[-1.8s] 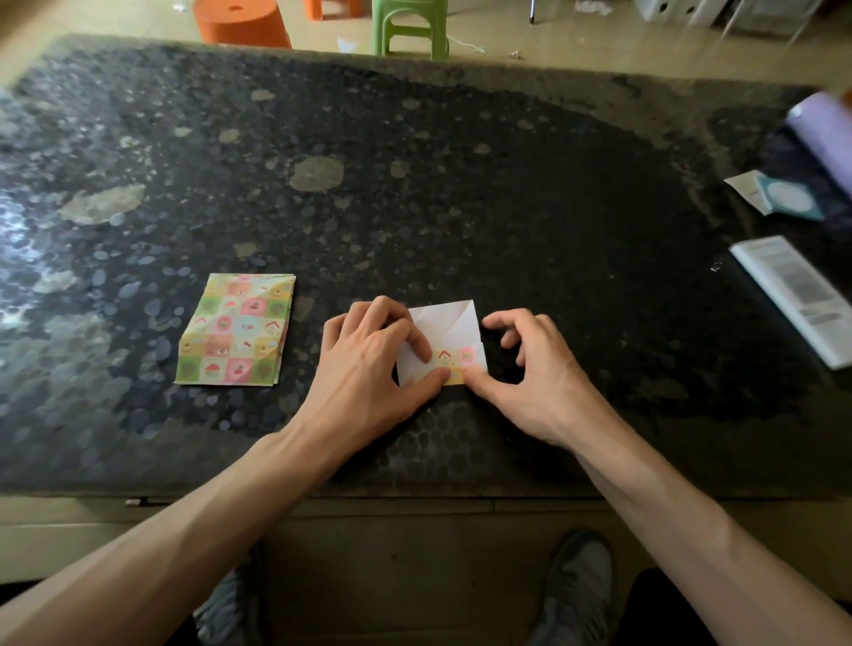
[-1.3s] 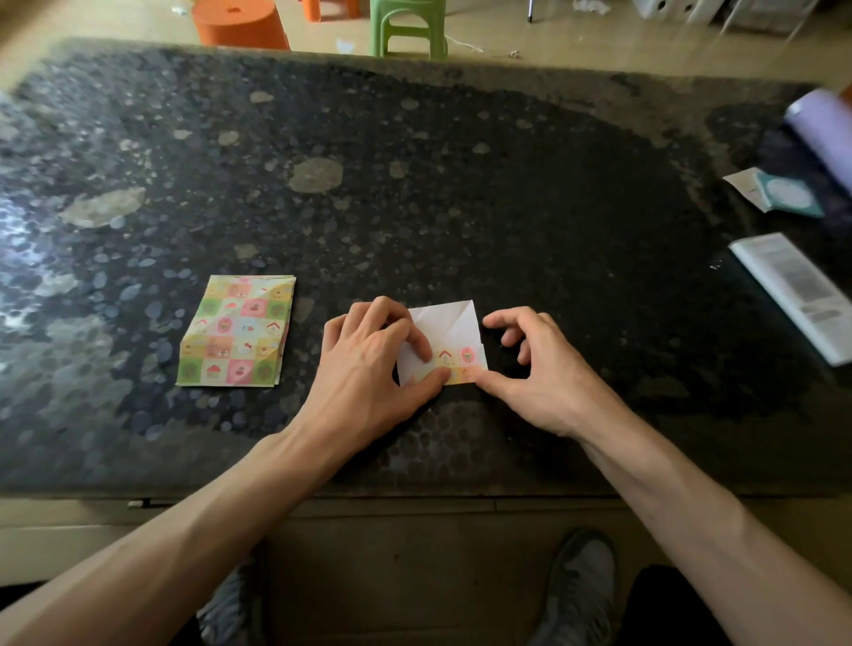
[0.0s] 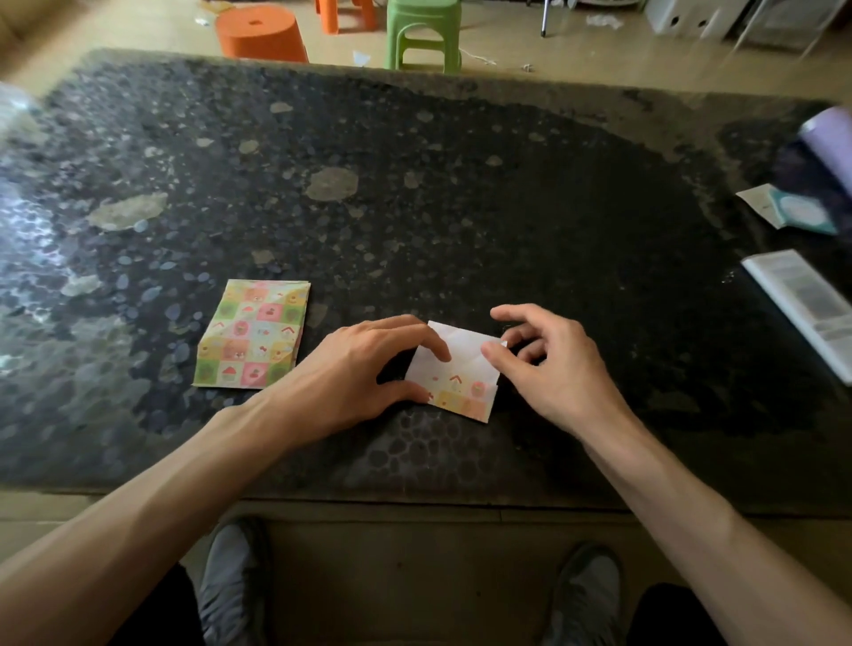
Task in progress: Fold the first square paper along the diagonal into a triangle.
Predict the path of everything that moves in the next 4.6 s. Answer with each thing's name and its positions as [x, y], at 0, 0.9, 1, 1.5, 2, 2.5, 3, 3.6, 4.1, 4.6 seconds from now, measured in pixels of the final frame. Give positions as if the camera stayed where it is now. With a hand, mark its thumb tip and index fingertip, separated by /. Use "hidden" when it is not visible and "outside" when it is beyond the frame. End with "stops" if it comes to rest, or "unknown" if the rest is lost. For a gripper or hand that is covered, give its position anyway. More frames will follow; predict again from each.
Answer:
patterned origami paper with white back: [455, 370] [450, 340] [449, 336] [448, 396] [435, 392] [437, 380] stops
left hand: [429, 394]/[446, 356] [435, 377]/[438, 356] [419, 365]/[433, 355] [408, 374]/[431, 376] [457, 420]/[457, 384] [453, 393]/[441, 406] [437, 364]/[415, 380] [434, 357]/[409, 368] [432, 353]/[404, 365] [431, 356]/[403, 349]
right hand: [484, 341]/[494, 305] [465, 367]/[466, 355] [464, 383]/[458, 354] [489, 386]/[478, 376] [479, 402]/[460, 390] [482, 387]/[477, 378] [476, 376]/[483, 378] [473, 371]/[485, 373] stops

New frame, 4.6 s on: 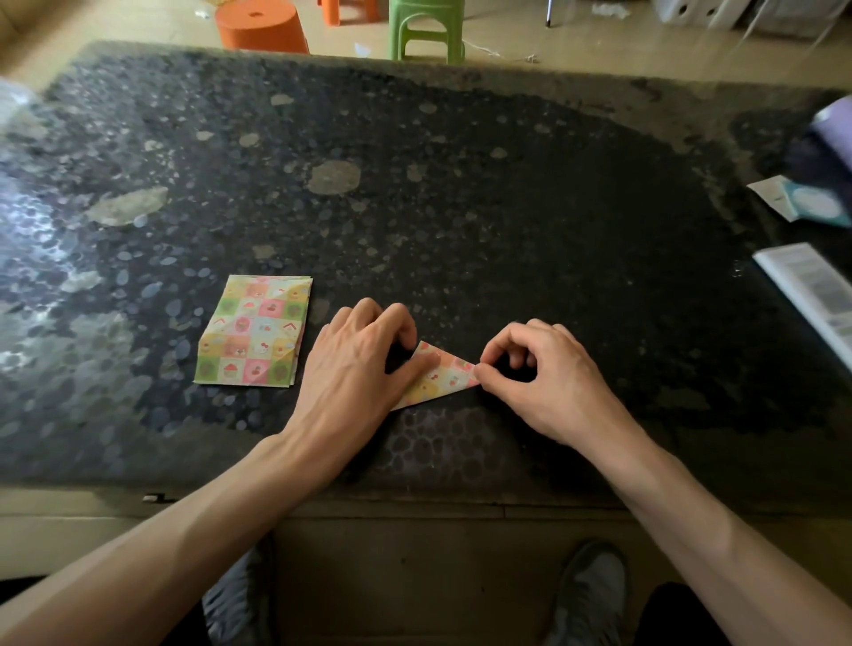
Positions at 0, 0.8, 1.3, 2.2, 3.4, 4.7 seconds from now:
left hand: [435, 353]/[407, 346] [452, 374]/[434, 350] [458, 377]/[455, 356] stops
right hand: [472, 370]/[486, 365] [474, 367]/[484, 364] [479, 373]/[485, 367] [497, 373]/[490, 361] [462, 371]/[484, 352] [451, 368]/[480, 346]

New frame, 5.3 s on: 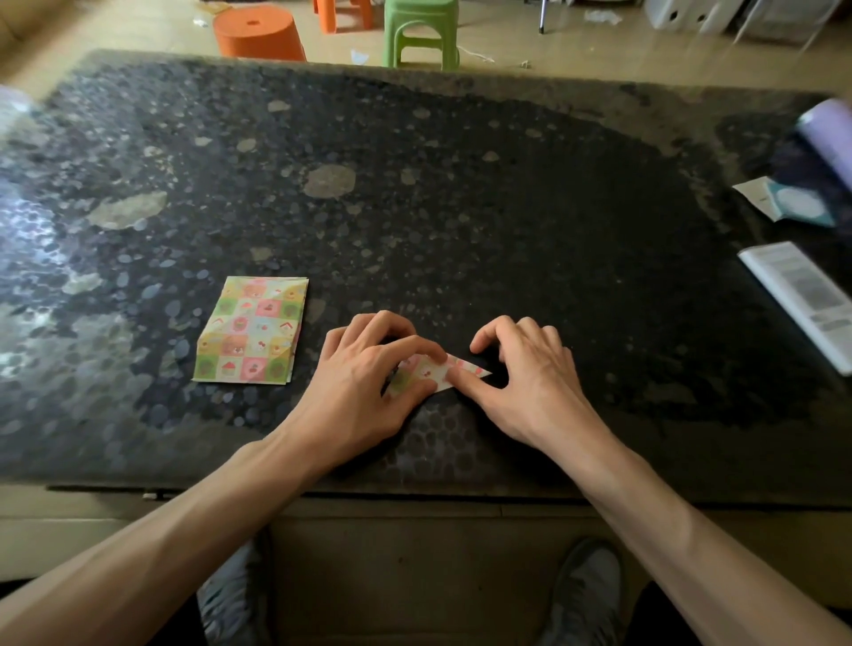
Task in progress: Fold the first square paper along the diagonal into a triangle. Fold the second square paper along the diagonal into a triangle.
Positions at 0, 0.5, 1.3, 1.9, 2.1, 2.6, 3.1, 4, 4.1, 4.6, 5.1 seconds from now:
patterned origami paper with white back: [435, 373] [435, 374] [430, 371] [430, 370] [435, 368] [436, 368] [443, 343] [389, 294] [383, 295] [403, 238] [410, 230]
left hand: [434, 382]/[439, 353] [421, 383]/[441, 353] [399, 403]/[424, 334] [414, 409]/[423, 365] [403, 394]/[416, 375] [401, 389]/[405, 376] [400, 314]/[410, 315] [369, 286]/[368, 293] [350, 273]/[358, 288] [341, 270]/[347, 253] [318, 268]/[322, 252]
right hand: [444, 367]/[474, 344] [440, 373]/[473, 345] [441, 375]/[472, 344] [443, 374]/[468, 346] [451, 373]/[468, 349] [489, 375]/[473, 354] [464, 338]/[451, 335] [394, 299]/[392, 297] [392, 300]/[391, 296] [428, 247]/[429, 242] [437, 221]/[461, 212]

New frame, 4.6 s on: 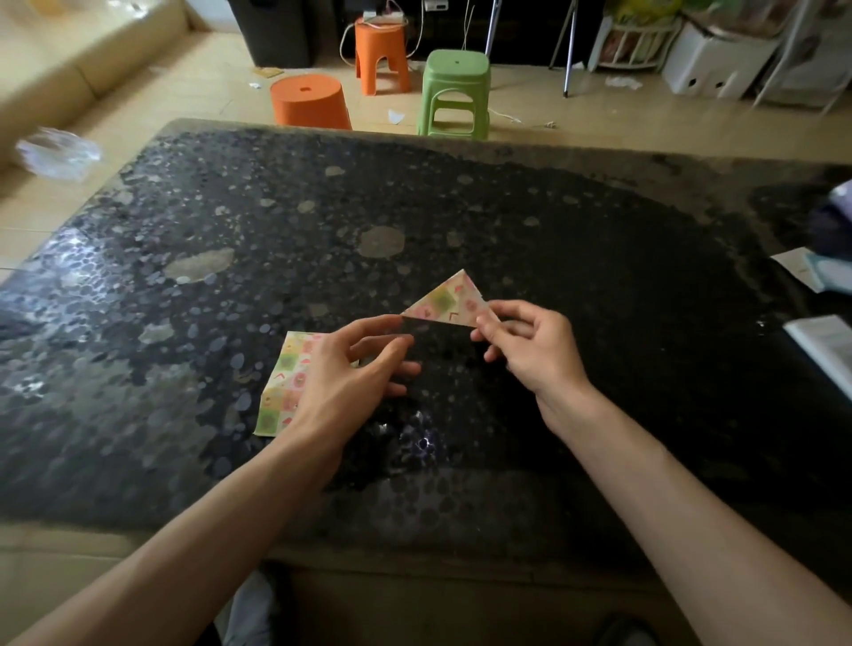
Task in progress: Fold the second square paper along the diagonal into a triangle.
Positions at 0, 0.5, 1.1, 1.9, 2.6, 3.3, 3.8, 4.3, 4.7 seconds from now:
patterned origami paper with white back: [296, 378] [296, 378] [296, 378] [319, 391] [312, 389] [339, 377] [495, 377] [499, 404] [497, 424]
left hand: [402, 337]/[408, 321] [381, 335]/[385, 319] [288, 363]/[294, 338] [312, 389]/[305, 359] [315, 387]/[304, 355] [353, 361]/[347, 348] [510, 370]/[505, 347] [471, 391]/[467, 343] [470, 423]/[479, 396]
right hand: [480, 314]/[480, 309] [486, 287]/[507, 278] [284, 419]/[327, 359] [327, 386]/[363, 362] [315, 364]/[353, 355] [365, 353]/[380, 364] [512, 377]/[491, 364] [539, 404]/[558, 362] [542, 418]/[532, 405]

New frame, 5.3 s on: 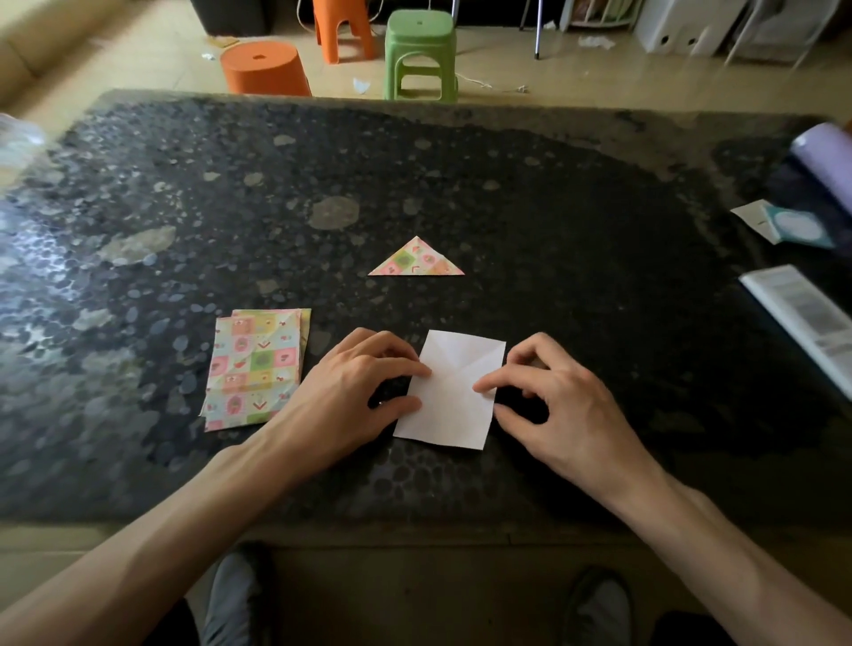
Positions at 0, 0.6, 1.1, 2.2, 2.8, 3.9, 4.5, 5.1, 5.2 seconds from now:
left hand: [418, 401]/[432, 369] [411, 414]/[442, 378] [426, 417]/[438, 400] [431, 391]/[407, 404] [431, 397]/[444, 378] [429, 413]/[442, 382] stops
right hand: [491, 409]/[475, 388] [491, 426]/[484, 414] [501, 412]/[494, 405] [471, 389]/[498, 403] [465, 387]/[496, 397] [482, 385]/[502, 394] stops

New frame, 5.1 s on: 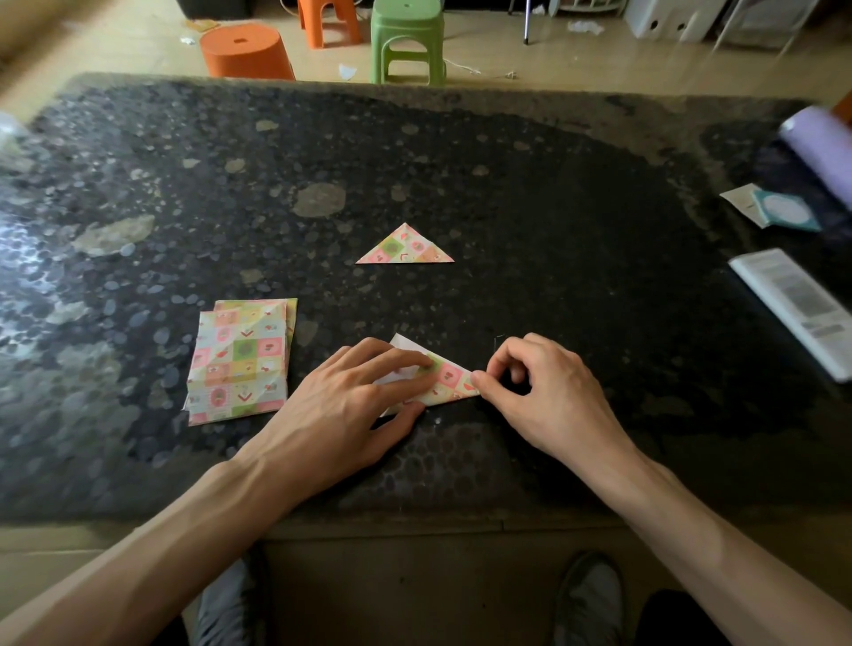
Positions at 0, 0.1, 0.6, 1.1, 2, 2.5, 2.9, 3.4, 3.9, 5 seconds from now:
right hand: [470, 375]/[493, 381] [472, 375]/[494, 380] [491, 377]/[500, 379] [492, 389]/[496, 380] [481, 376]/[494, 375] [481, 376]/[496, 376] [481, 378]/[496, 378] [482, 377]/[495, 377] [481, 376]/[496, 377] [465, 376]/[498, 370]

